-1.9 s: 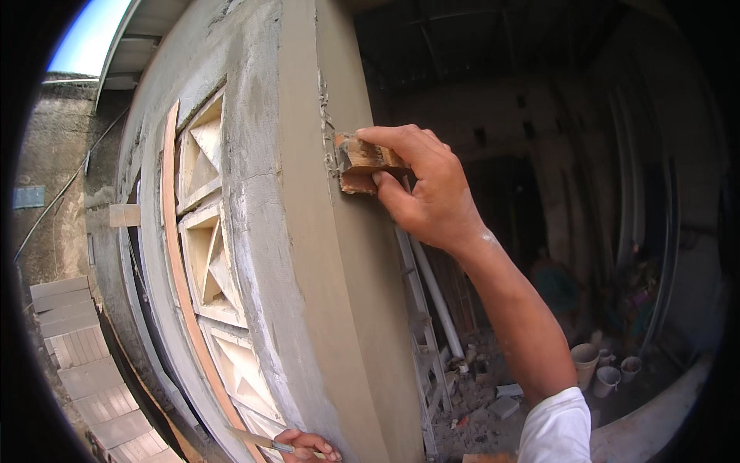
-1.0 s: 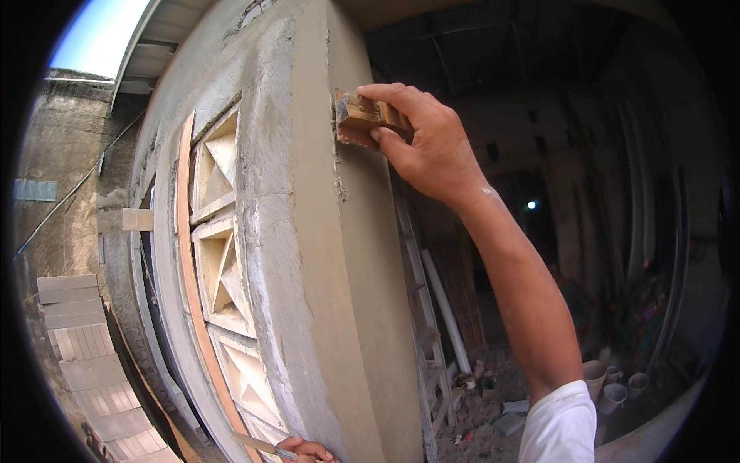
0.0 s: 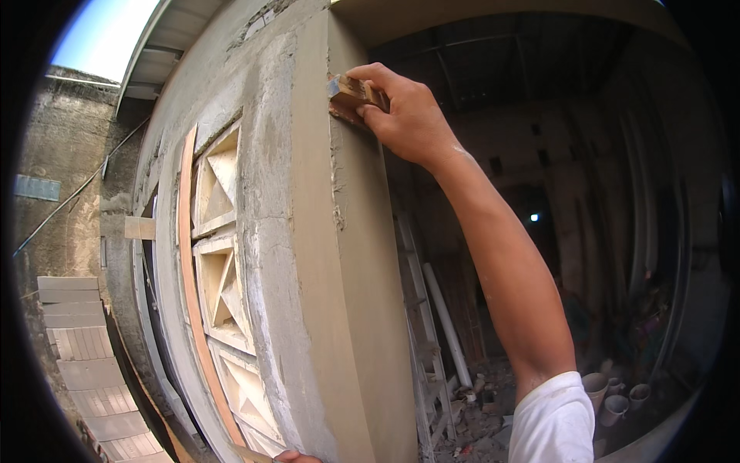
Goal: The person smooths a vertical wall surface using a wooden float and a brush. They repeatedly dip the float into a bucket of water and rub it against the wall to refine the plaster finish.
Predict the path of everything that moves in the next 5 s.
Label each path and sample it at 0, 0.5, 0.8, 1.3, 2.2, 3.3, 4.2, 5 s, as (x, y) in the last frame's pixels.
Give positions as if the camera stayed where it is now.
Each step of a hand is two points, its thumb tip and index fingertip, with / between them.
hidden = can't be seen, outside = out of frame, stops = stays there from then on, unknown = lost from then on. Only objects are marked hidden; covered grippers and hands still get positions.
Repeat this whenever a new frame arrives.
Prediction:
small wooden float: (353, 98) (356, 63) (355, 62) (369, 156) (371, 184) (369, 204) (373, 202) (380, 195)
paint brush with pale handle: (259, 457) (255, 455) (256, 457) outside stops
right hand: (370, 107)/(358, 82) (370, 75)/(359, 50) (366, 70)/(358, 46) (382, 166)/(371, 128) (382, 186)/(378, 149) (387, 211)/(384, 173) (395, 211)/(385, 178) (398, 194)/(394, 165)

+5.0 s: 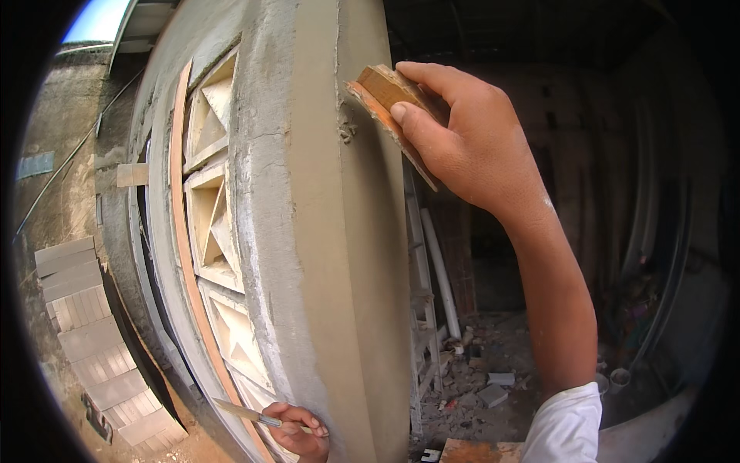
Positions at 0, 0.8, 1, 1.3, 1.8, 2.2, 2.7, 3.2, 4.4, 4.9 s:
small wooden float: (391, 110) (392, 99) (415, 111) (543, 404) hidden outside hidden outside hidden (538, 383)
paint brush with pale handle: (261, 418) (261, 420) (261, 419) (281, 407) outside outside outside outside hidden hidden
left hand: (280, 420)/(279, 400) (278, 428)/(276, 405) (275, 426)/(277, 403) (252, 392)/(263, 374) outside outside outside outside outside outside
right hand: (412, 108)/(409, 80) (412, 103)/(405, 74) (428, 106)/(417, 81) (557, 403)/(551, 361) unknown

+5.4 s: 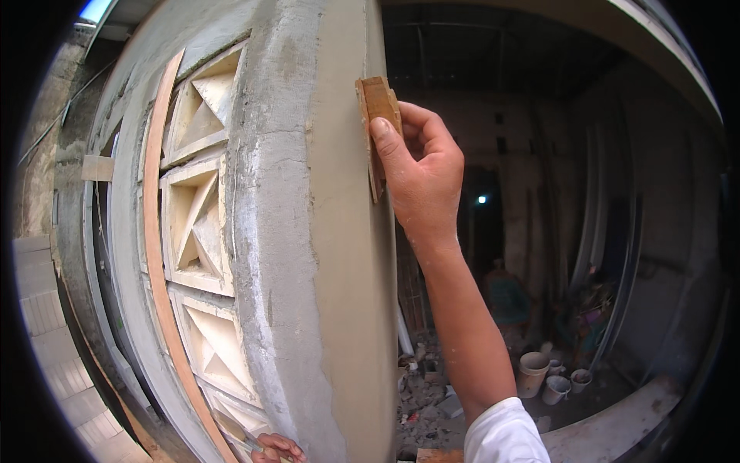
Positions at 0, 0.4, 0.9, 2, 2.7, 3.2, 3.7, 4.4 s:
small wooden float: (377, 125) (393, 112) (359, 79) (377, 27) outside outside (393, 15) (372, 21)
paint brush with pale handle: (254, 444) (252, 434) (250, 434) (237, 423) hidden hidden hidden (245, 429)
left hand: (266, 449)/(285, 447) (268, 441)/(285, 438) (266, 443)/(284, 440) (259, 440)/(283, 437) (252, 440)/(278, 437) (254, 440)/(280, 436) (257, 442)/(282, 440) (261, 439)/(282, 436)
right hand: (381, 123)/(391, 115) (401, 110)/(408, 109) (379, 72)/(390, 77) (379, 22)/(391, 32) outside/(393, 8) outside (386, 6)/(392, 20) (380, 23)/(391, 35)

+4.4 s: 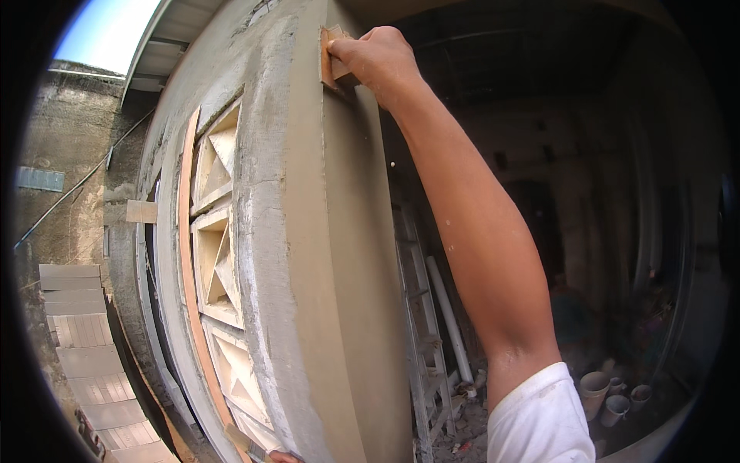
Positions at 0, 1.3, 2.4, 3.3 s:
small wooden float: (334, 58) (323, 94) (339, 72) (348, 390)
paint brush with pale handle: (254, 450) (251, 453) (249, 450) (237, 459)
left hand: (267, 461)/(291, 461) (257, 462)/(281, 461) (253, 458)/(277, 454) outside
right hand: (340, 59)/(359, 67) (328, 100)/(347, 91) (352, 71)/(367, 71) (350, 398)/(365, 373)

